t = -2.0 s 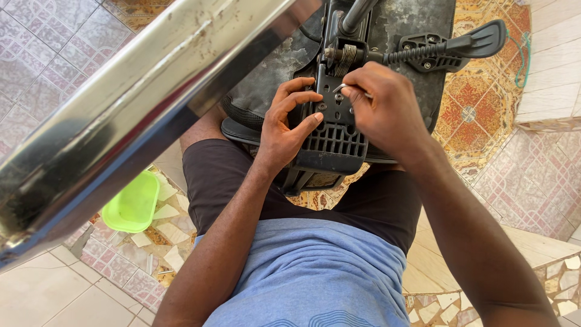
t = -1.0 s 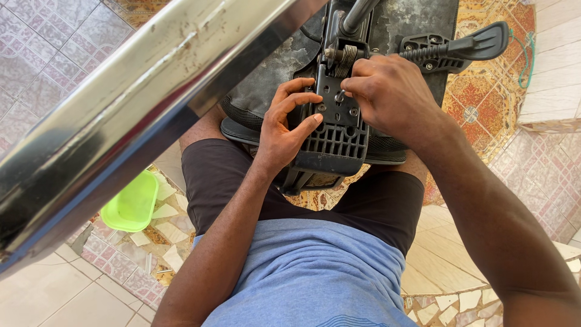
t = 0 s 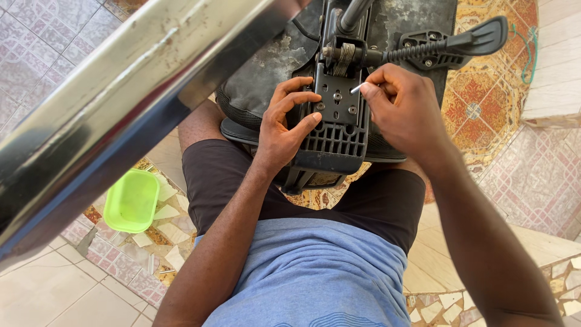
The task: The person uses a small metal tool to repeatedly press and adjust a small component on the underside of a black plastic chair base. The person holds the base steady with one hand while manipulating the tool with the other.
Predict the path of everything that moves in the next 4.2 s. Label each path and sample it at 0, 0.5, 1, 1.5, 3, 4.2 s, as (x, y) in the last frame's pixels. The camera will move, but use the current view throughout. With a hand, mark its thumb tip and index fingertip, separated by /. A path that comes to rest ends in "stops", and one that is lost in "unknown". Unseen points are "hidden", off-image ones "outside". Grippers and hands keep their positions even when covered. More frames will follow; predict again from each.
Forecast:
small metal hex key: (359, 88) (362, 100) (359, 104) (354, 108) hidden (372, 125)
left hand: (318, 117)/(319, 101) (318, 116)/(319, 101) (317, 116)/(318, 100) (319, 116)/(320, 100) (308, 119)/(307, 137) (300, 112)/(297, 139)
right hand: (364, 86)/(368, 94) (362, 104)/(362, 96) (364, 106)/(359, 104) (357, 102)/(364, 109) (373, 133)/(369, 143) (379, 129)/(369, 138)

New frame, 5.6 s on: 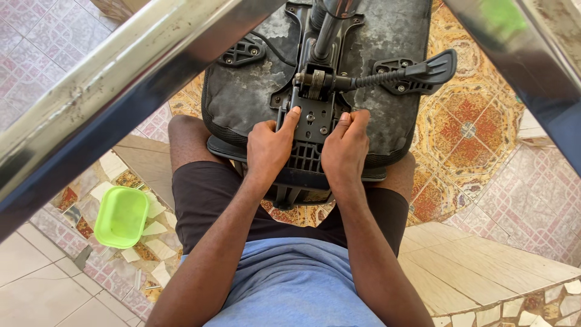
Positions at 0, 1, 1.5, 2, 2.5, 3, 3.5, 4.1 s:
left hand: (296, 111)/(286, 145) (308, 129)/(285, 140) (305, 126)/(287, 140) stops
right hand: (346, 114)/(345, 120) (330, 126)/(332, 123) (321, 128)/(321, 127) (319, 130)/(319, 125) (320, 124)/(328, 137) (321, 123)/(329, 133) (324, 126)/(327, 136) (329, 123)/(332, 119)

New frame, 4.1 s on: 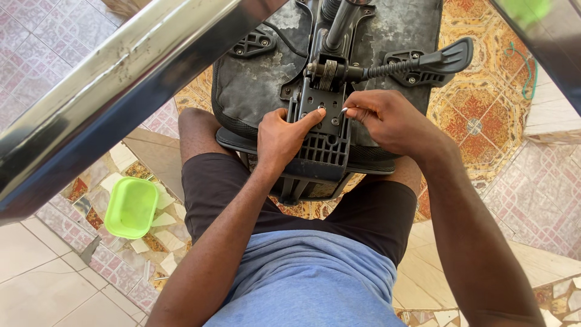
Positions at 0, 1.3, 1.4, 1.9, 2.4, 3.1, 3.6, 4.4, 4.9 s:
left hand: (320, 114)/(304, 130) (313, 104)/(304, 130) (311, 105)/(304, 130) (305, 100)/(304, 126) stops
right hand: (347, 113)/(348, 110) (347, 119)/(342, 115) (345, 120)/(345, 121) (341, 116)/(358, 125) (340, 113)/(352, 131) (340, 115)/(349, 126) (343, 118)/(348, 124) (347, 102)/(354, 121) (344, 106)/(343, 106)

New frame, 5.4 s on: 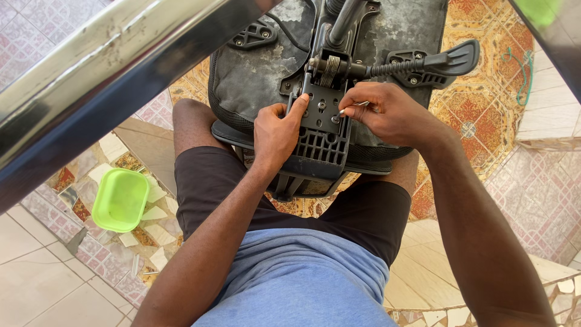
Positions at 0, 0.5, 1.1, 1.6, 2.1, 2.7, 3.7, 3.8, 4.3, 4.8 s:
small metal hex key: (342, 112) (341, 117) (339, 118) (336, 118) (334, 117) (332, 96) (324, 100) (324, 100) (324, 102) (327, 96)
right hand: (343, 114)/(343, 114) (342, 116)/(354, 115) (338, 117)/(359, 122) (337, 114)/(354, 126) (333, 112)/(354, 126) (335, 97)/(338, 97) (328, 102)/(334, 105) (328, 103)/(335, 107) (324, 99)/(329, 113) (332, 97)/(327, 94)

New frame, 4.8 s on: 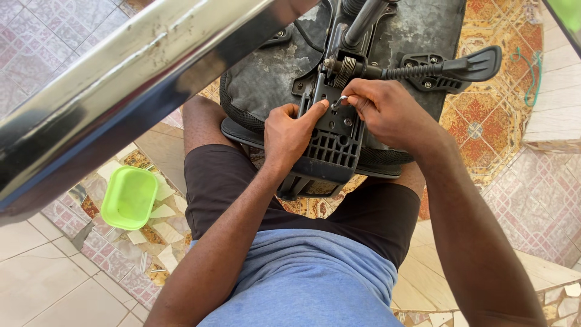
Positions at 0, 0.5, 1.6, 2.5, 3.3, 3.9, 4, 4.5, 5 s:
left hand: (322, 104)/(311, 128) (321, 105)/(311, 128) (322, 103)/(314, 126) (322, 103)/(313, 126) (322, 103)/(314, 127) (321, 103)/(313, 126) (322, 104)/(313, 127) (322, 103)/(313, 128) (348, 117)/(341, 90)
right hand: (349, 99)/(343, 96) (355, 103)/(345, 100) (342, 101)/(350, 112) (343, 102)/(350, 109) (345, 96)/(350, 103) (348, 101)/(352, 103) (345, 101)/(350, 103) (344, 105)/(347, 112) (344, 104)/(355, 112)

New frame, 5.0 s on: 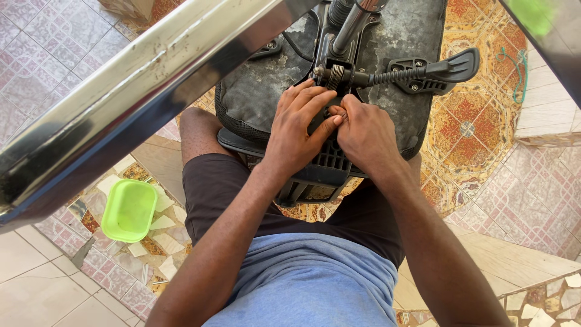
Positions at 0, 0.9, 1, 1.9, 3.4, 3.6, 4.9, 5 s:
left hand: (338, 120)/(331, 94) (336, 107)/(336, 102) (335, 106)/(336, 102) (304, 123)/(302, 104) (303, 121)/(302, 105) (302, 122)/(302, 104) (305, 120)/(307, 107) (305, 118)/(307, 107)
right hand: (335, 108)/(346, 115) (339, 109)/(343, 120) (337, 106)/(344, 117) (344, 108)/(345, 107) (353, 109)/(338, 103) (352, 108)/(339, 104) (341, 100)/(339, 93) (341, 100)/(340, 92)

